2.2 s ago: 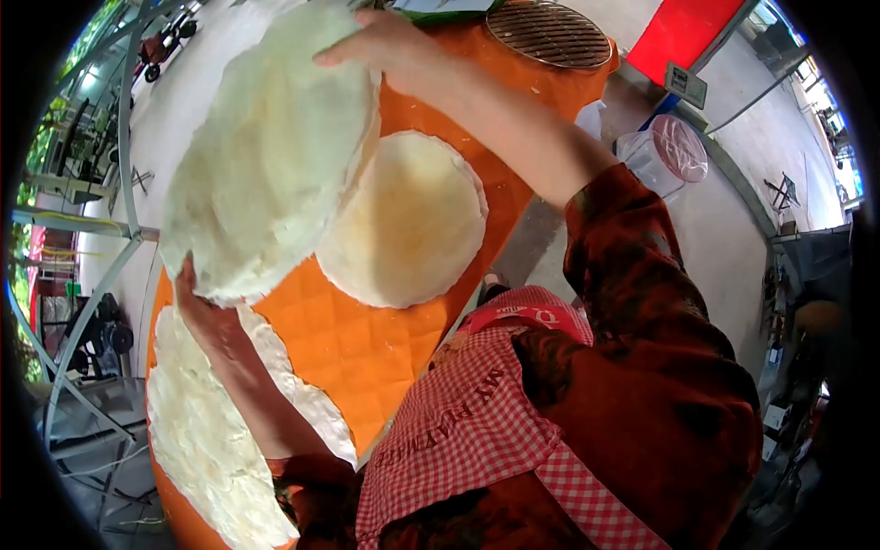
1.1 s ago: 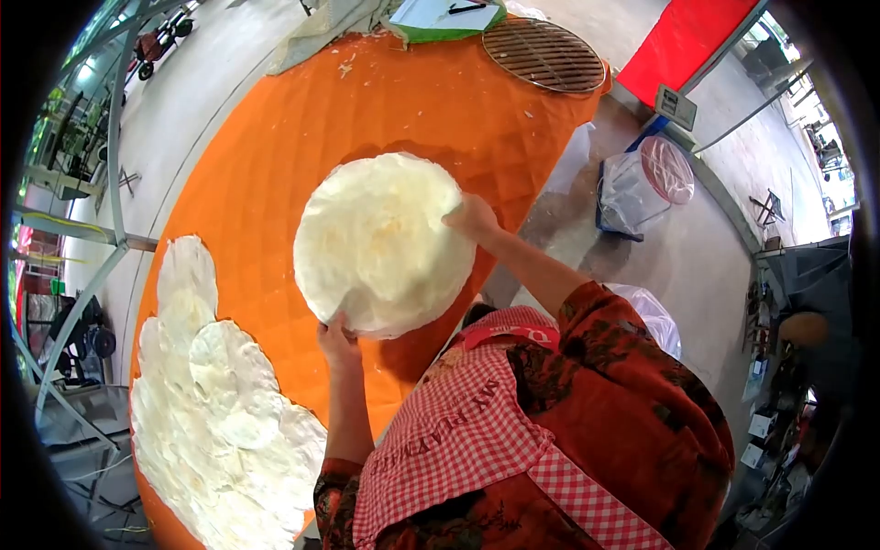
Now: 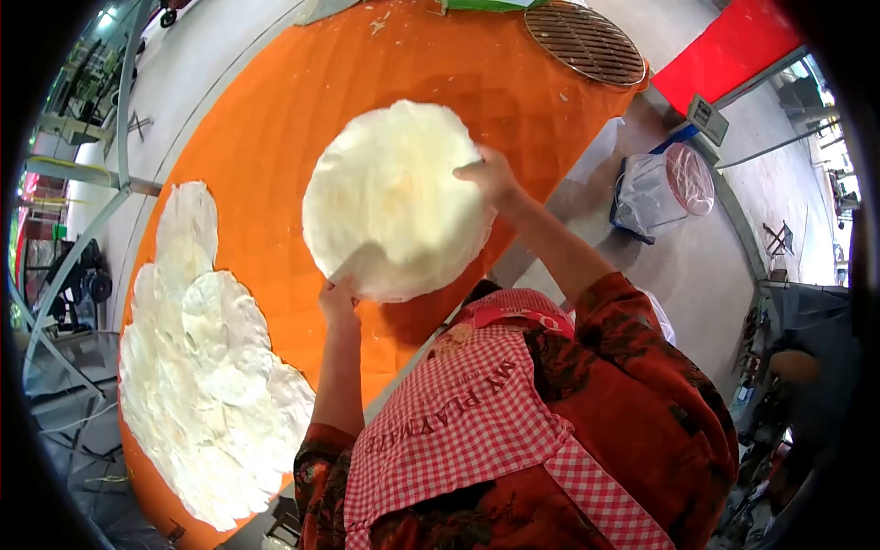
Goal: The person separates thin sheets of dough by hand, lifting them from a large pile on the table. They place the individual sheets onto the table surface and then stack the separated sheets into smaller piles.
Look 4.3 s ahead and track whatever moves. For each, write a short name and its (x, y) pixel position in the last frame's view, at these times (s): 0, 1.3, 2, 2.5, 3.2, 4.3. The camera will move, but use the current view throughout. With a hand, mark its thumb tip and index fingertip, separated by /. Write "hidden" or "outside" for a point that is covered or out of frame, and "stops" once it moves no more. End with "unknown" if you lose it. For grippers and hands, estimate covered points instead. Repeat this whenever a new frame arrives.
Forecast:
round stack of thin dough sheets: (396, 201) (390, 200) (368, 193) (346, 194) (361, 208) (362, 233)
left hand: (349, 273)/(348, 271) (333, 279)/(314, 279) (310, 285)/(301, 284) (312, 288)/(302, 285) (311, 286)/(302, 285) (354, 324)/(355, 321)
right hand: (457, 171)/(457, 157) (476, 164)/(486, 140) (359, 153)/(343, 130) (326, 156)/(309, 150) (329, 159)/(310, 159) (413, 283)/(381, 268)

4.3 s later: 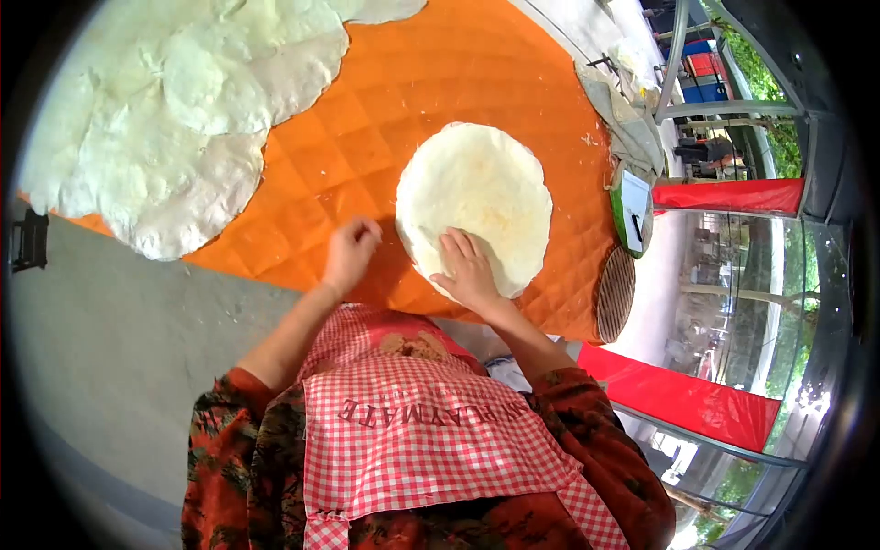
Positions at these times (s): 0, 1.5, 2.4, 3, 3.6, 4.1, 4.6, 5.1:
left hand: (373, 230)/(376, 229) (420, 264)/(411, 242) (413, 258)/(412, 255) (420, 270)/(418, 251) (419, 270)/(419, 250) (413, 271)/(415, 254) (425, 270)/(438, 248) (397, 251)/(408, 230)
right hand: (441, 272)/(446, 237) (458, 266)/(460, 243) (466, 263)/(467, 241) (467, 258)/(465, 237) (452, 268)/(461, 251) (439, 268)/(456, 248) (512, 305)/(527, 294) (501, 290)/(521, 277)

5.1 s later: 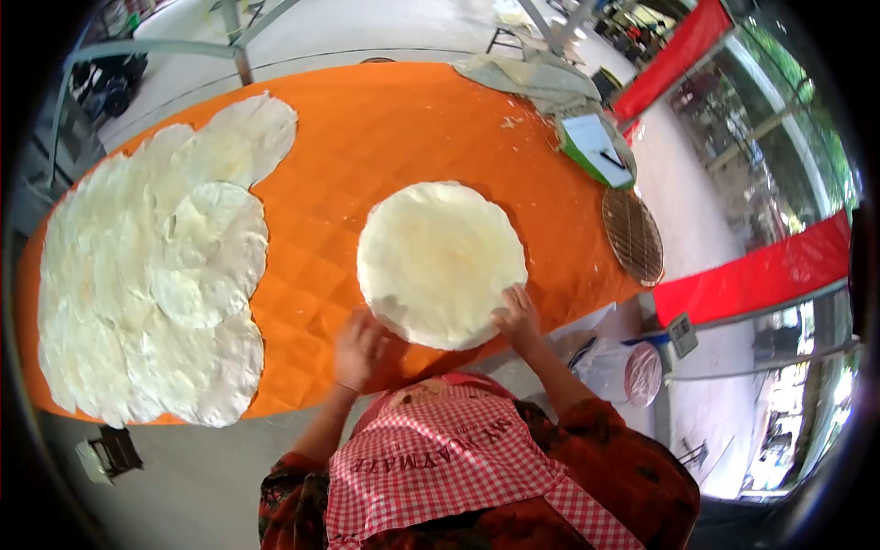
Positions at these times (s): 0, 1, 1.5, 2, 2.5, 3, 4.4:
round stack of thin dough sheets: (441, 264) (421, 248) (408, 234) (411, 240) (411, 242) (411, 245) (384, 212)
left hand: (379, 340)/(375, 321) (309, 314)/(301, 304) (308, 313)/(301, 302) (309, 313)/(301, 302) (309, 314)/(302, 302) (310, 312)/(302, 300) (197, 389)/(197, 384)
right hand: (497, 315)/(508, 292) (464, 204)/(465, 191) (419, 191)/(405, 184) (422, 194)/(413, 188) (415, 188)/(402, 179) (418, 186)/(404, 179) (216, 319)/(200, 289)

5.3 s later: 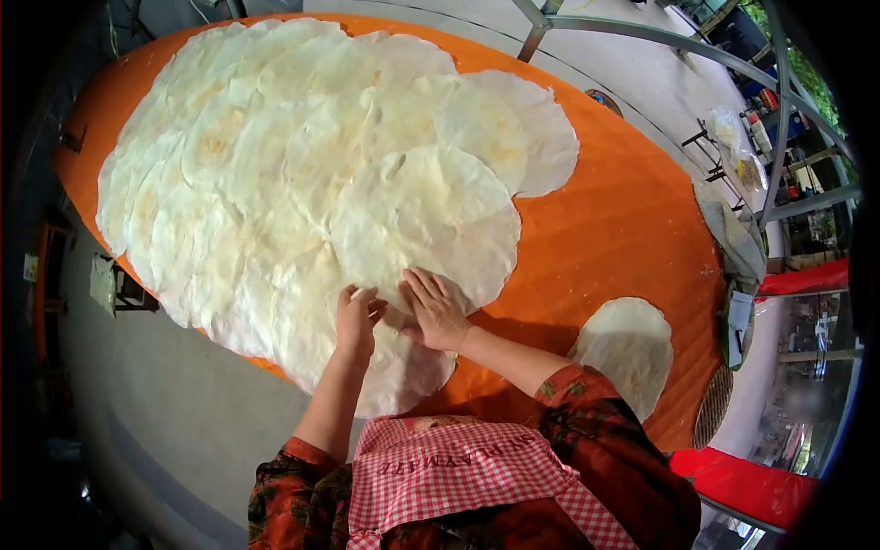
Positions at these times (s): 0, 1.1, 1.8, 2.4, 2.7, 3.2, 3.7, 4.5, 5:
round bunch of thin dough sheets: (426, 231) (505, 133) (503, 134) (435, 136) (436, 136) (440, 137) (438, 139) (368, 300) (372, 316)
left hand: (372, 290)/(364, 282) (355, 378)/(353, 371) (321, 394)/(309, 389) (323, 397)/(316, 391) (323, 401)/(318, 395) (321, 400)/(318, 396) (325, 400)/(322, 390) (325, 398)/(329, 404) (323, 407)/(331, 406)
right hand: (406, 322)/(405, 284) (498, 178)/(493, 164) (498, 173)/(492, 158) (424, 178)/(422, 174) (426, 181)/(423, 173) (417, 210)/(419, 173) (411, 201)/(415, 167) (364, 377)/(351, 361) (344, 417)/(343, 394)

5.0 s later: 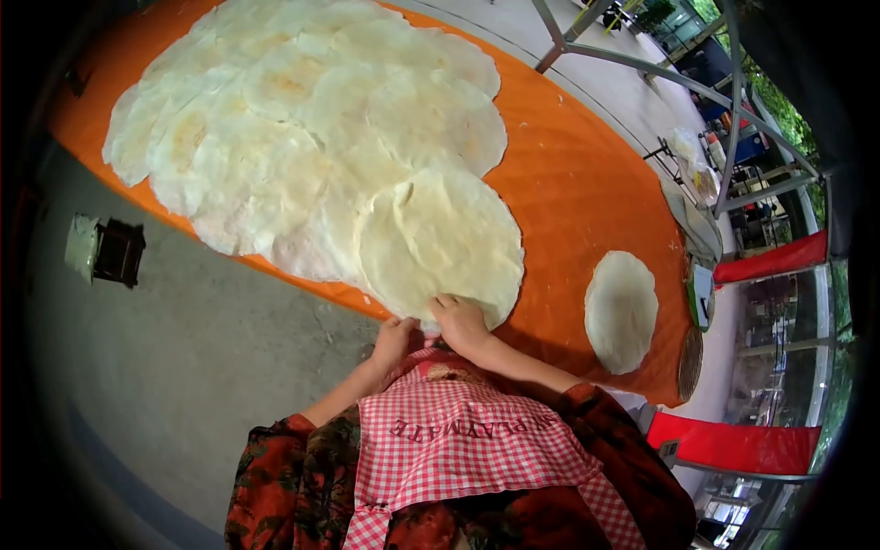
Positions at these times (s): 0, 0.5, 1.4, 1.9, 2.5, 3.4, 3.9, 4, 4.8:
round bunch of thin dough sheets: (440, 249) (446, 241) (471, 248) (481, 241) (518, 216) (506, 237) (523, 272) (524, 273) (531, 280)
left hand: (416, 319)/(424, 318) (421, 308)/(430, 304) (418, 278)/(412, 275) (427, 275)/(419, 269) (455, 236)/(463, 245) (447, 259)/(445, 248) (459, 271)/(462, 269) (465, 270)/(470, 269) (495, 336)/(490, 329)
right hand: (433, 331)/(437, 304) (447, 298)/(440, 286) (540, 273)/(530, 269) (531, 223)/(526, 216) (552, 263)/(546, 261) (550, 260)/(544, 264) (557, 307)/(556, 303) (554, 310)/(552, 305) (559, 324)/(544, 315)

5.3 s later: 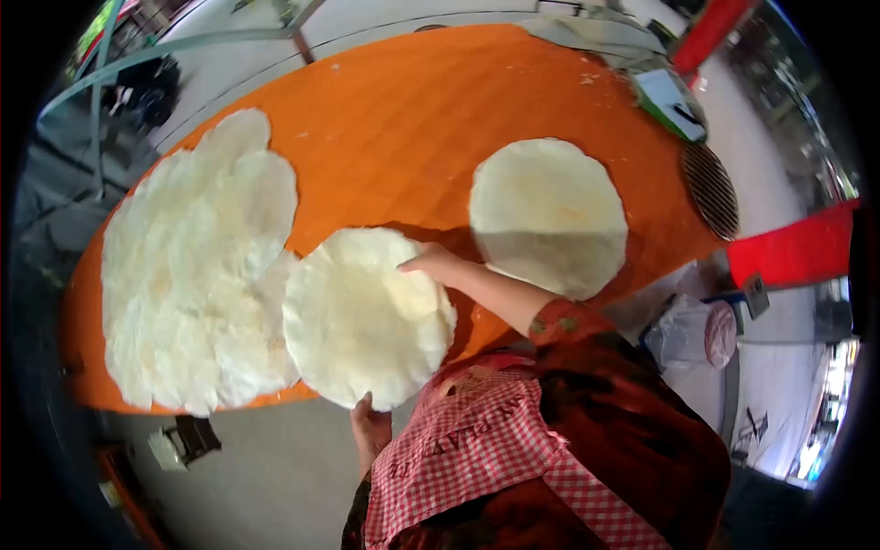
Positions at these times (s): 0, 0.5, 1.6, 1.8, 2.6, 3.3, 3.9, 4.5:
round bunch of thin dough sheets: (369, 318) (477, 208) (568, 214) (576, 213) (562, 204) (559, 200) (530, 216) (530, 216)
left hand: (366, 398)/(363, 381) (384, 290)/(372, 256) (490, 230)/(478, 217) (505, 230)/(497, 204) (519, 261)/(502, 266) (512, 274)/(493, 273) (406, 342)/(405, 342) (314, 412)/(313, 411)
right hand: (400, 268)/(399, 262) (564, 199)/(564, 180) (610, 253)/(615, 250) (619, 250)/(639, 247) (561, 133)/(569, 150) (593, 172)/(599, 156) (581, 246)/(589, 224) (286, 286)/(277, 265)

